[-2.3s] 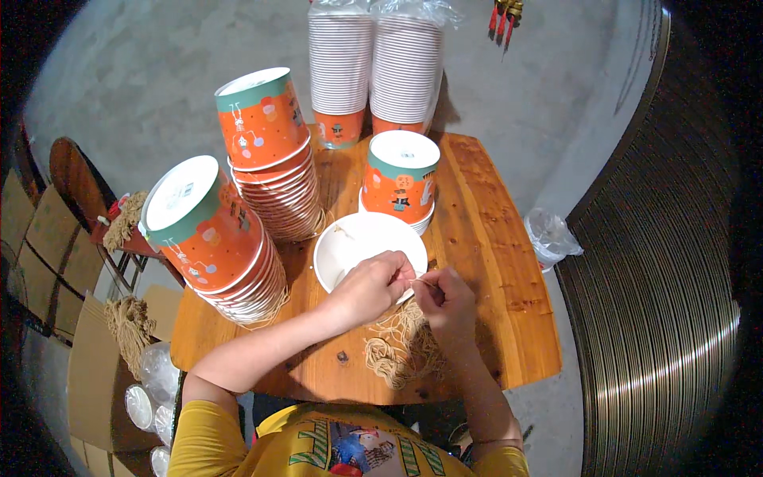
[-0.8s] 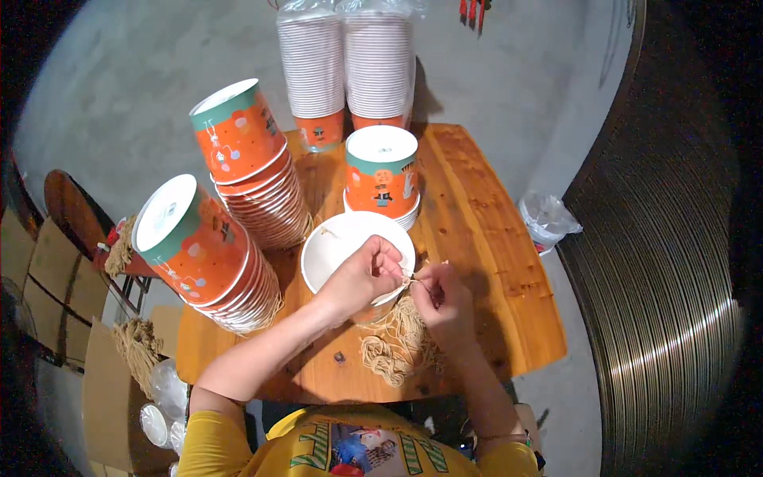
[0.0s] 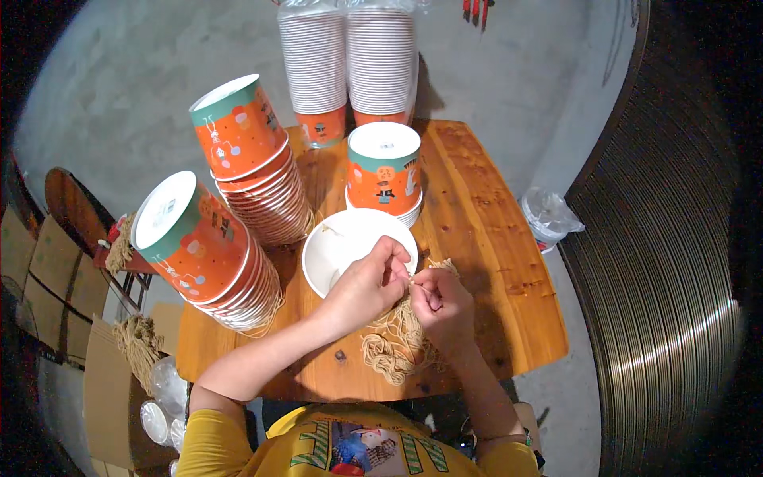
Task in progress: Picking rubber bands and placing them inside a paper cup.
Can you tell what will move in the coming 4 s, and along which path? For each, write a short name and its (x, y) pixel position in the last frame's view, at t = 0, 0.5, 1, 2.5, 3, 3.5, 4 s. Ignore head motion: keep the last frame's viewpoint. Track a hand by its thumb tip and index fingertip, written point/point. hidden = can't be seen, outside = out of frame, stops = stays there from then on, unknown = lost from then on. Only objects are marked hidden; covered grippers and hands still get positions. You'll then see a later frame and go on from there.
orange paper cup with green band: (356, 253) (356, 253) (356, 253) (368, 246) (370, 252) (333, 325) (146, 195)
piece of tan twine: (410, 280) (413, 280) (412, 280) (371, 266) (381, 265) hidden hidden
left hand: (403, 281)/(402, 261) (405, 284)/(408, 263) (397, 277)/(397, 271) (374, 276)/(368, 278) (368, 303)/(364, 300) (324, 293)/(335, 274) (57, 225)/(79, 185)
right hand: (416, 288)/(419, 281) (420, 283)/(424, 280) (420, 284)/(425, 278) (378, 266)/(376, 261) (396, 245)/(394, 245) (411, 243)/(403, 230) (263, 182)/(244, 189)

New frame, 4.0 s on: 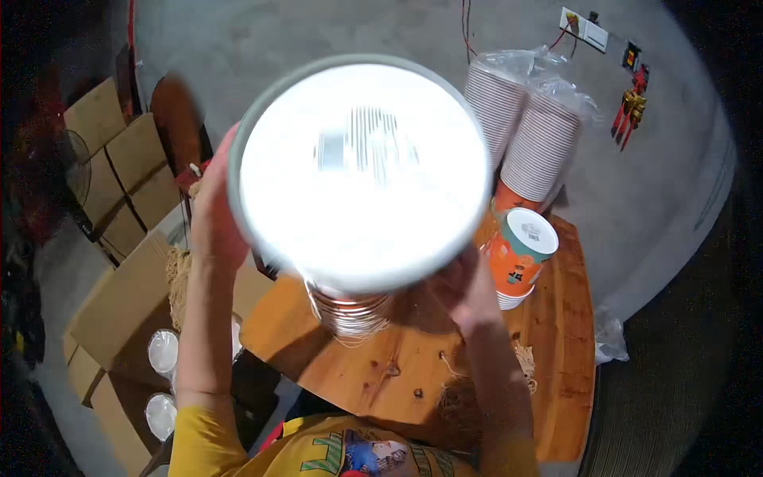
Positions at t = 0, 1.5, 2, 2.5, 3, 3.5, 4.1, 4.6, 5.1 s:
orange paper cup with green band: (360, 179) (361, 229) stops
orange paper cup with green band: (521, 250) (555, 218) (528, 282) (462, 296) (465, 290) (465, 290) (469, 265) (460, 302) (467, 309)
piece of tan twine: hidden hidden (482, 365) (451, 361) (482, 355) (473, 351) (511, 339) (495, 334) (485, 337)
left hand: (247, 142)/(284, 116) (488, 317)/(497, 288) (505, 293)/(508, 266) (440, 329)/(452, 319) (472, 374)/(490, 354) (458, 354)/(460, 345) (494, 298)/(495, 285) (449, 321)/(458, 309) (446, 327)/(454, 314)
right hand: (470, 233)/(451, 229) (590, 225)/(592, 223) (556, 329)/(559, 323) (452, 372)/(459, 364) (472, 364)/(473, 361) (470, 362)/(468, 362) (505, 346)/(505, 350) (492, 339)/(495, 342) (482, 345)/(486, 343)

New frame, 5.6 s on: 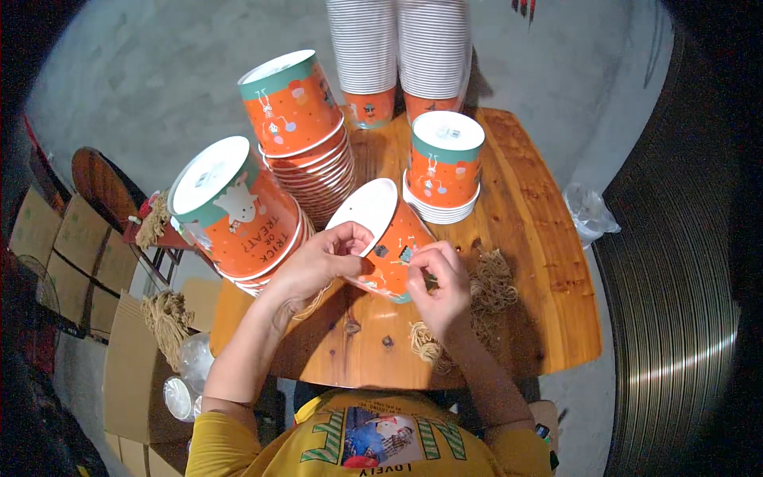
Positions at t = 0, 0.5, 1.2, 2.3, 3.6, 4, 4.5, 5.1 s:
piece of tan twine: (404, 264) (407, 262) (411, 259) (406, 253) (423, 266) (419, 257) (436, 264) (442, 256)
left hand: (367, 269)/(371, 245) (371, 267)/(373, 255) (376, 261)/(380, 249) (392, 270)/(398, 244) (416, 265)/(417, 264) (411, 243)/(405, 245) (436, 259)/(439, 246) (442, 261)/(439, 260)
right hand: (418, 270)/(419, 266) (420, 268)/(422, 266) (418, 271)/(422, 267) (421, 264)/(424, 262) (431, 270)/(434, 267) (433, 271)/(436, 274) stops

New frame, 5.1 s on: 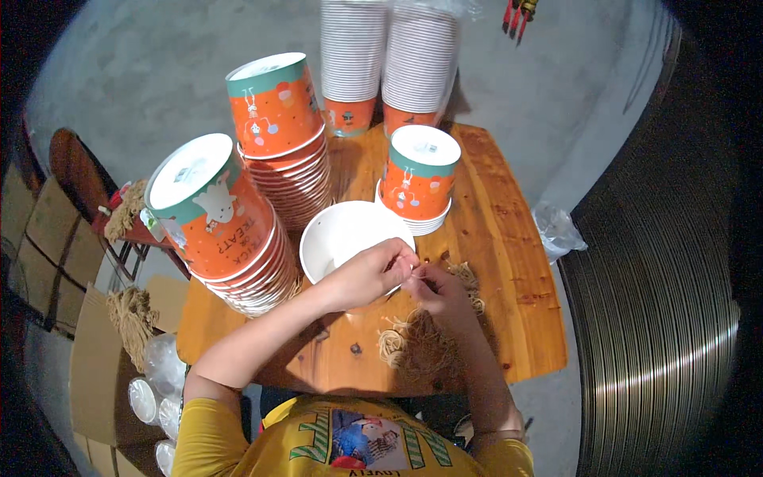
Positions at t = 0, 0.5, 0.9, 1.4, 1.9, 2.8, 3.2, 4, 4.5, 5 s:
left hand: (413, 272)/(411, 271) (410, 268)/(406, 269) (420, 282)/(413, 283) (423, 283)/(416, 285) (424, 281)/(416, 283) (419, 276)/(415, 267) (415, 275)/(419, 276) (411, 280)/(412, 264) (411, 279)/(420, 260) (408, 283)/(413, 274)
right hand: (409, 282)/(409, 284) (410, 289)/(411, 290) (421, 251)/(419, 258) (428, 278)/(432, 276) (430, 281)/(435, 280) (434, 273)/(437, 274) (418, 287)/(429, 290) (424, 279)/(428, 275) stops

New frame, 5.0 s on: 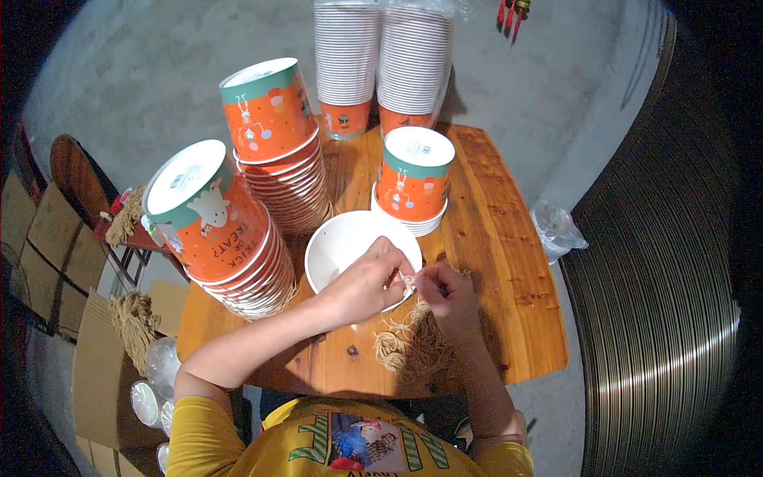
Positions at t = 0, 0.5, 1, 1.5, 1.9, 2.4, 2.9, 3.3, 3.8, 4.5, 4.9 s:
piece of tan twine: (409, 281) (411, 283) (413, 281) (416, 280) (409, 282) (411, 280) (420, 270) (425, 269) (426, 275) (419, 277) (420, 273)
left hand: (402, 284)/(407, 276) (400, 286)/(408, 278) (407, 282)/(406, 277) (407, 282)/(407, 275) (409, 277)/(408, 273) (410, 266)/(406, 265) (421, 274)/(419, 274) (421, 272)/(421, 275) (421, 273)/(422, 275) (416, 276)/(417, 269) (415, 286)/(417, 266)
right hand: (419, 279)/(420, 281) (419, 279)/(422, 282) (419, 274)/(421, 280) (426, 273)/(425, 277) (420, 276)/(423, 276) (423, 282)/(423, 279) (422, 258)/(418, 255) (439, 264)/(436, 260) (429, 282)/(436, 278) (422, 288)/(424, 282) (428, 277)/(430, 272)

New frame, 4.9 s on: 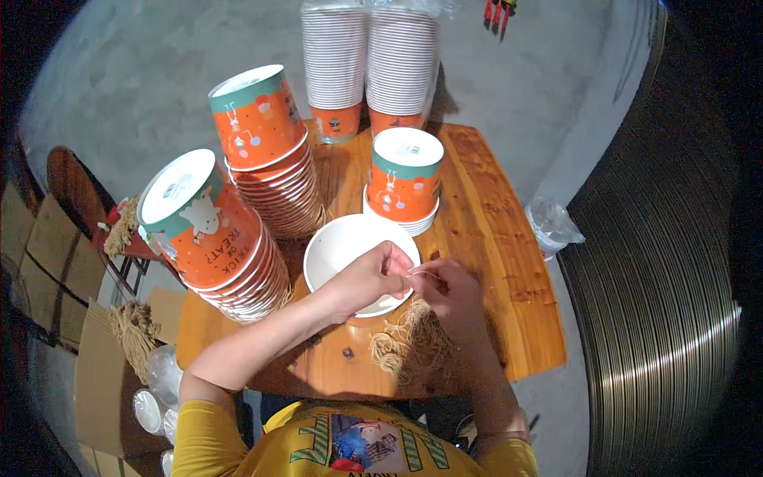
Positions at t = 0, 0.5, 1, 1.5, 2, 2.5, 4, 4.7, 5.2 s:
left hand: (407, 286)/(408, 267) (402, 287)/(410, 273) (395, 284)/(396, 277) (400, 281)/(396, 274) (404, 286)/(401, 274) (405, 285)/(402, 266) (404, 287)/(401, 283) stops

